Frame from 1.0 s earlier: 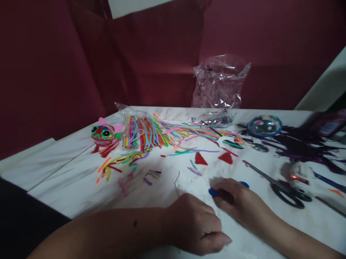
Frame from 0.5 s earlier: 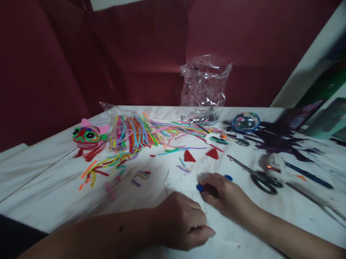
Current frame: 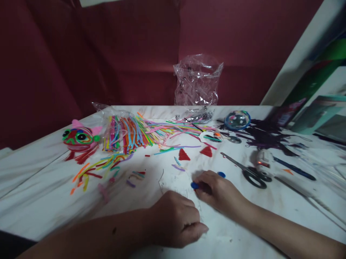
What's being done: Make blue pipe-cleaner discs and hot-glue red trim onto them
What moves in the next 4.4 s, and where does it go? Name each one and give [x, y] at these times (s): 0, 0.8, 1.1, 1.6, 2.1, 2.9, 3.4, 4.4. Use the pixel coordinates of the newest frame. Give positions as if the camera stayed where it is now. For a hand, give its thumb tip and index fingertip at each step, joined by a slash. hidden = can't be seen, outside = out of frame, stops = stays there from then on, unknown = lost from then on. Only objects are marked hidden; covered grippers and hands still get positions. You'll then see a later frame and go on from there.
left hand: [206, 228]/[187, 232] [205, 225]/[189, 231] [205, 224]/[190, 231] [184, 186]/[188, 187] [187, 188]/[198, 176] [188, 187]/[197, 177] stops
right hand: [200, 190]/[197, 188] [200, 189]/[196, 187] [200, 188]/[197, 187] [199, 188]/[197, 187] [200, 189]/[195, 184] [205, 188]/[201, 188] [211, 186]/[203, 193] [209, 184]/[201, 188]

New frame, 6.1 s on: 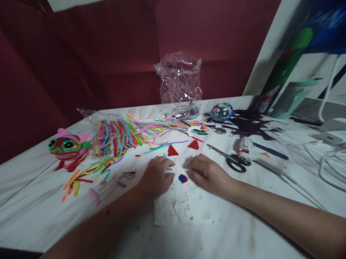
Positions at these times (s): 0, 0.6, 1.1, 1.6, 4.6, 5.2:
left hand: [170, 175]/[175, 169] [182, 180]/[183, 178] [179, 175]/[181, 176] [179, 176]/[182, 177] [168, 181]/[167, 183] [141, 147]/[136, 158]
right hand: [191, 171]/[187, 173] [193, 170]/[187, 173] [197, 161]/[191, 161] [260, 152]/[260, 155] unknown

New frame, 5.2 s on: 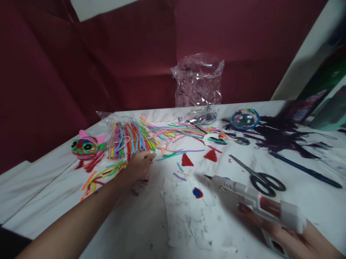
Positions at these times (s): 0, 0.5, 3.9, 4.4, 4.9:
white hot glue gun: hidden [246, 199] [232, 194] [234, 193] [239, 198]
left hand: [155, 154]/[150, 165] [186, 206]/[183, 216] unknown

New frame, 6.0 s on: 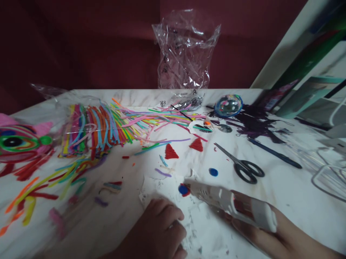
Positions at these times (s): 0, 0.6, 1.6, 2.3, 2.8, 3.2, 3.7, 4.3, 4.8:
right hand: [232, 218]/[208, 194] [233, 225]/[211, 201] [232, 222]/[212, 203] [233, 224]/[211, 201] [233, 224]/[215, 206] [232, 225]/[214, 204] [233, 222]/[214, 206] [233, 224]/[213, 203] [233, 223]/[214, 206]

